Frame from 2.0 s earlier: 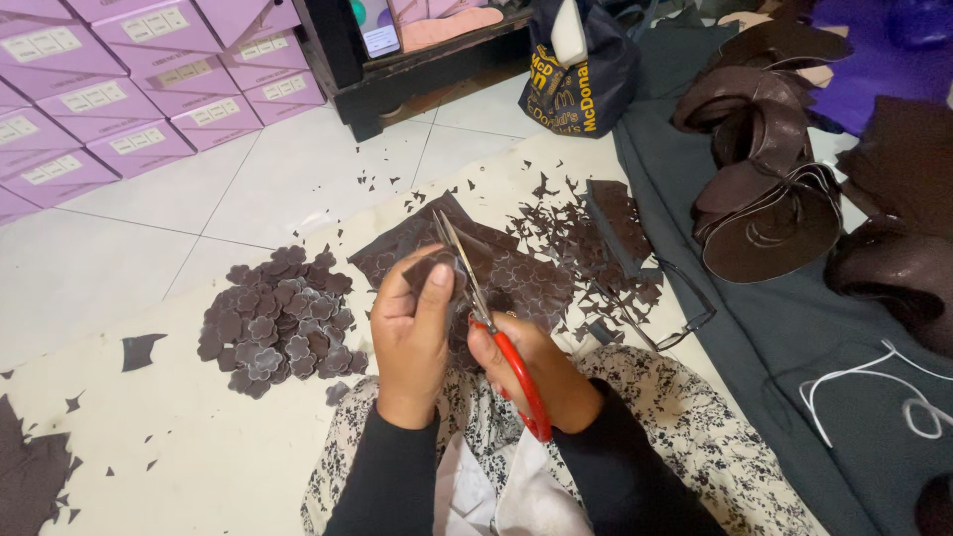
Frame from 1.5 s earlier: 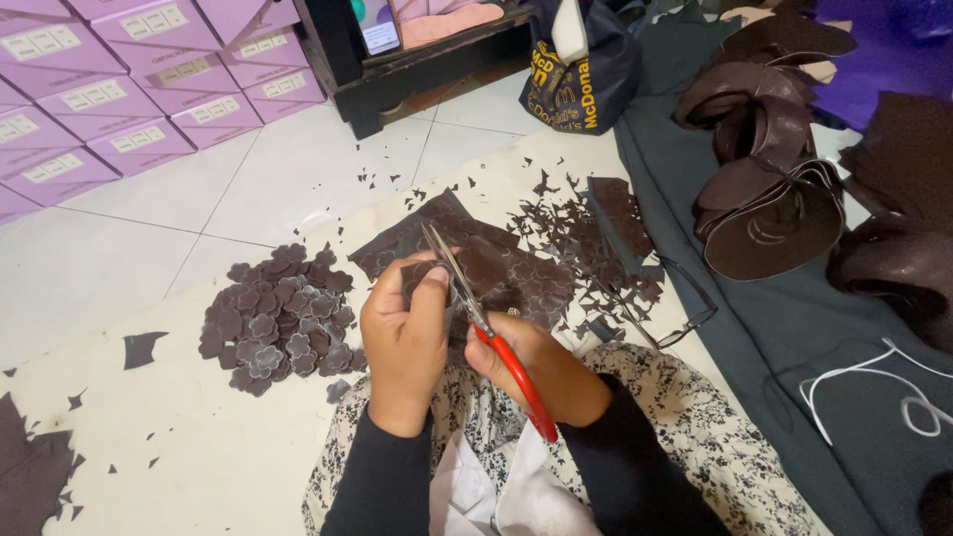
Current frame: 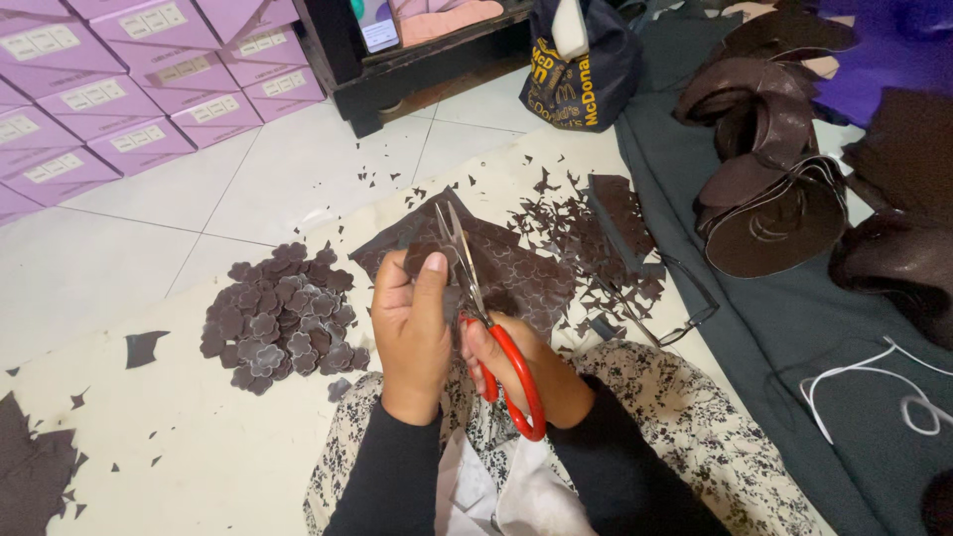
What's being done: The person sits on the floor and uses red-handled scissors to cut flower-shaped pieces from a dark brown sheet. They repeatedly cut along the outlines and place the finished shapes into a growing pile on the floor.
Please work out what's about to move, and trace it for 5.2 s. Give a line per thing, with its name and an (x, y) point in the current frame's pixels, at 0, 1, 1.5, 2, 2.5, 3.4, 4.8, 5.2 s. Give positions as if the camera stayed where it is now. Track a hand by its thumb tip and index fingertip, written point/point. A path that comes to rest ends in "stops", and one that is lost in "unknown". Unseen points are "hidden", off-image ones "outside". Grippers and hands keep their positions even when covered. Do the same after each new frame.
left hand: (433, 259)/(440, 256) (433, 266)/(447, 262) (421, 264)/(435, 261) (428, 261)/(440, 257) (431, 261)/(445, 245) (422, 260)/(438, 258) (442, 266)/(463, 258) (439, 264)/(439, 259)
right hand: (473, 326)/(470, 360) (479, 325)/(483, 357) (471, 335)/(484, 359) (476, 338)/(479, 354) (476, 324)/(478, 350) (472, 338)/(491, 361) (482, 319)/(485, 350) (481, 316)/(492, 352)

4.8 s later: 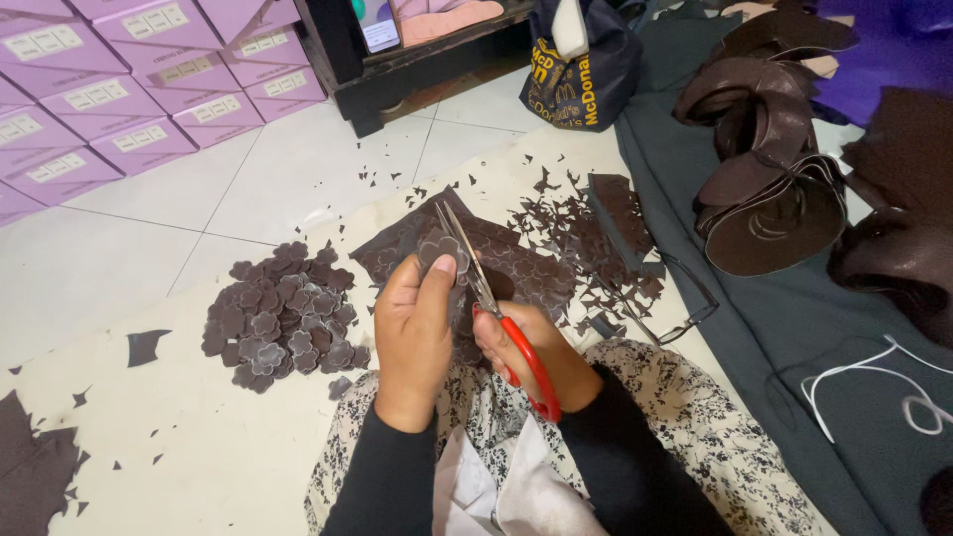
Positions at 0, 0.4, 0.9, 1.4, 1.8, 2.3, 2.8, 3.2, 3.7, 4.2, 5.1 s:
brown flower-shaped cutout: (442, 255) (440, 250) (424, 257) (421, 253) (427, 251) (429, 251) (423, 250) (418, 247) (428, 249) (424, 254) (424, 256)
left hand: (442, 263)/(463, 256) (439, 261)/(439, 257) (429, 265)/(414, 244) (426, 262)/(413, 240) (433, 261)/(423, 244) (436, 261)/(424, 244) (428, 260)/(411, 237) (418, 261)/(396, 236) (435, 264)/(438, 281) (431, 267)/(435, 278) (427, 268)/(436, 280)
right hand: (482, 316)/(485, 347) (481, 313)/(492, 349) (479, 316)/(487, 340) (463, 336)/(467, 345) (469, 324)/(469, 342) (467, 319)/(478, 347) (463, 324)/(464, 339) (463, 324)/(479, 352) (468, 329)/(474, 343) (469, 329)/(488, 351) (472, 335)/(486, 353)

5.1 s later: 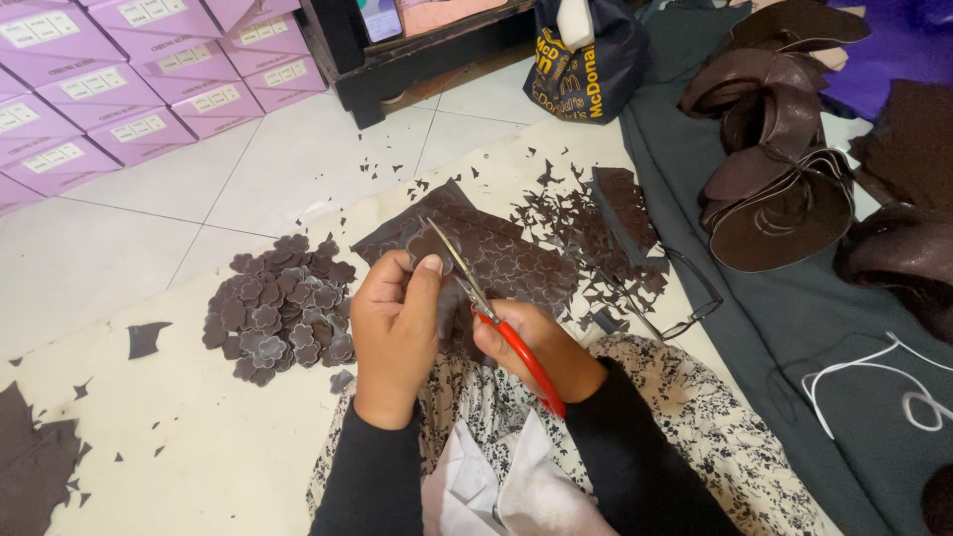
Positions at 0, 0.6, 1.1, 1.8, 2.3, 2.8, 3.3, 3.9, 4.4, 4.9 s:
red-handled scissors: (487, 310) (487, 310) (495, 310) (484, 304) (508, 292) (530, 286) (536, 280) (543, 282) (531, 290) (530, 292)
brown flower-shaped cutout: (427, 250) (428, 252) (435, 259) (439, 256) (419, 251) (436, 260) (305, 266) hidden hidden hidden
dark brown leather strip: hidden hidden hidden hidden hidden hidden (450, 296) (450, 296) (450, 296) (481, 254)
left hand: (430, 262)/(439, 274) (433, 260)/(438, 261) (442, 264)/(452, 263) (442, 257)/(458, 259) (417, 252)/(414, 239) (447, 265)/(445, 259) (319, 266)/(275, 265) (477, 323)/(458, 293) (468, 278)/(468, 250) (467, 274)/(455, 264)
right hand: (476, 330)/(489, 348) (475, 327)/(483, 348) (485, 327)/(491, 348) (466, 315)/(467, 335) (492, 296)/(500, 330) (504, 305)/(506, 317) (508, 294)/(530, 315) (516, 296)/(542, 317) (510, 304)/(532, 324) (506, 304)/(532, 328)

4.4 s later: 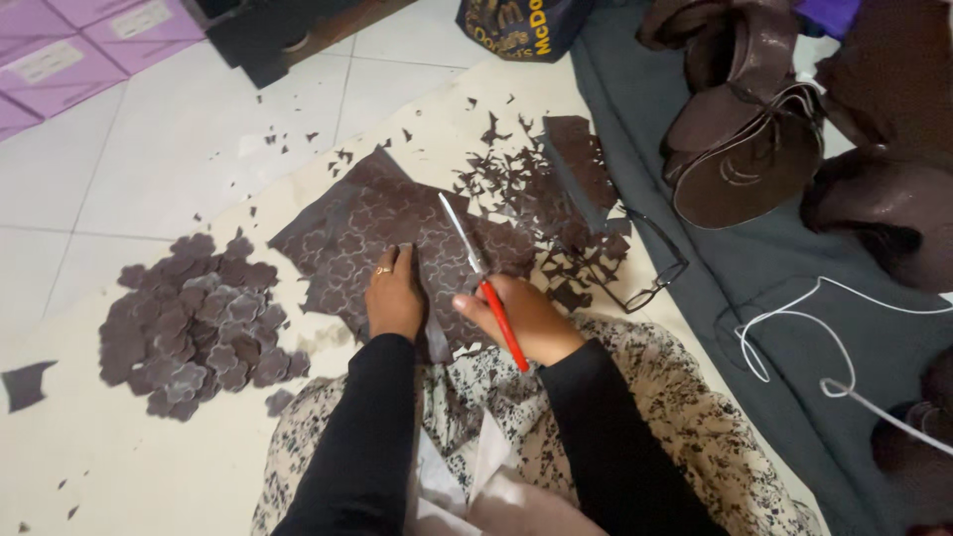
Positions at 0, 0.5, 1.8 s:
dark brown leather strip: (408, 246) (420, 248) (433, 268)
left hand: (412, 264)/(408, 231) (411, 258)/(396, 248) (433, 274)/(426, 277)
right hand: (459, 299)/(487, 315) (456, 296)/(488, 317) (460, 275)/(481, 293)

